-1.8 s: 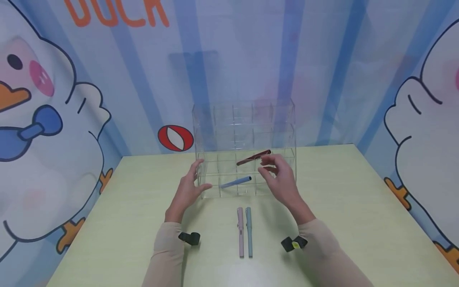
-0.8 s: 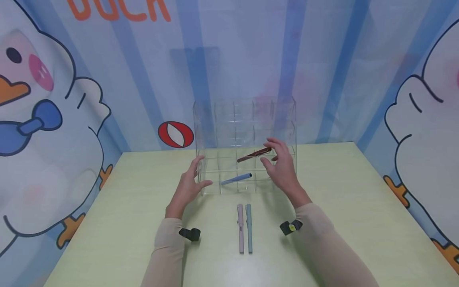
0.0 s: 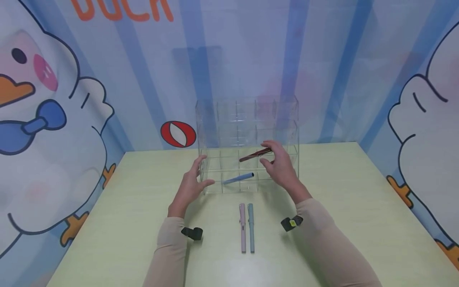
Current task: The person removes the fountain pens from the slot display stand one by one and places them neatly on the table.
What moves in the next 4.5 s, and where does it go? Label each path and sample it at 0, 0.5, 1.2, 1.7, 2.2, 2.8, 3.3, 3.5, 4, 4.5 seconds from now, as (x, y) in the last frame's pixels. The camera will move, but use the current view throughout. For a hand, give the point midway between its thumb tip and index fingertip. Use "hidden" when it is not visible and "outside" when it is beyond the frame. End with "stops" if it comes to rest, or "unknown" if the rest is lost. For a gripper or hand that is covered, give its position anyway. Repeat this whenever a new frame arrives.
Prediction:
dark red fountain pen: (256, 155) (256, 155) (256, 154) (256, 154) (256, 153) (260, 149) (262, 148) (264, 146) (271, 143) (275, 143)
right hand: (258, 151) (258, 150) (259, 149) (258, 148) (258, 147) (262, 143) (265, 141) (267, 139) (276, 136) (279, 137)

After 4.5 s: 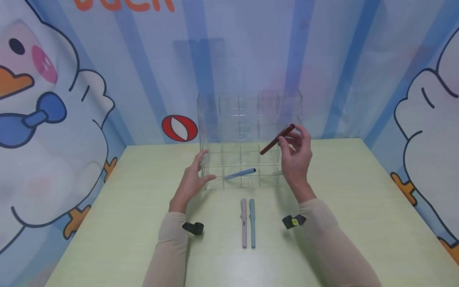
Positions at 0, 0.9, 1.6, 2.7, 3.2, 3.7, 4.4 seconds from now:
dark red fountain pen: (278, 140) (278, 151) (273, 168) (273, 187) (269, 199) (268, 205) (266, 212)
right hand: (282, 133) (283, 138) (274, 149) (270, 166) (266, 177) (264, 184) (261, 190)

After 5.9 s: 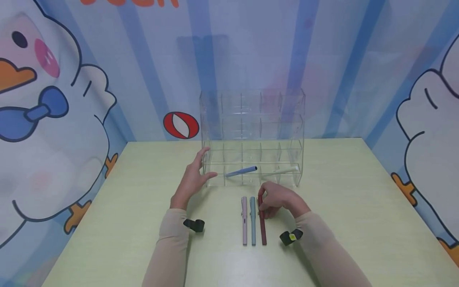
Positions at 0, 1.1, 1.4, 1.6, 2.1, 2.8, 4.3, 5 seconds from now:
right hand: (257, 200) (257, 192) (257, 190) (258, 187) (264, 176) (273, 166) (277, 166) (278, 159)

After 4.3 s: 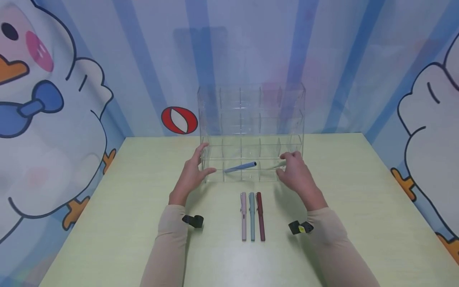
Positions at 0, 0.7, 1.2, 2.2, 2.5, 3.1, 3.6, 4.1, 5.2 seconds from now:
white fountain pen: (277, 167) (278, 164) (280, 161) (285, 157) (285, 156) (290, 151) (289, 150) (289, 148) (287, 160)
right hand: (276, 162) (278, 155) (282, 152) (287, 145) (286, 145) (292, 142) (292, 140) (291, 137) (287, 142)

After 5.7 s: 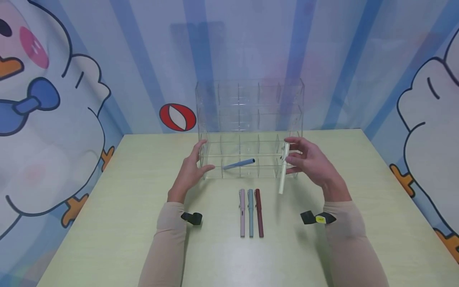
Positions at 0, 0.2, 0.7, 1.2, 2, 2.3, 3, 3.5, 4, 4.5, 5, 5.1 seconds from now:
white fountain pen: (284, 168) (285, 170) (286, 178) (284, 189) (279, 203) (277, 206) (271, 211) stops
right hand: (281, 149) (280, 150) (279, 159) (276, 169) (271, 183) (270, 185) (264, 189) (261, 191) stops

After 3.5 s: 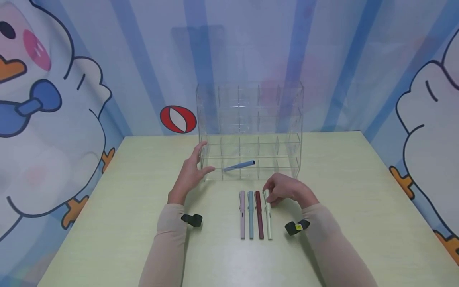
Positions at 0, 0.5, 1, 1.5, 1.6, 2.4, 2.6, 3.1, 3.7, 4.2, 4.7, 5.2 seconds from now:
right hand: (262, 193) (262, 195) (262, 194) (262, 193) (262, 193) (262, 188) (262, 185) (260, 171) (261, 159) (255, 158) (251, 158) (247, 160)

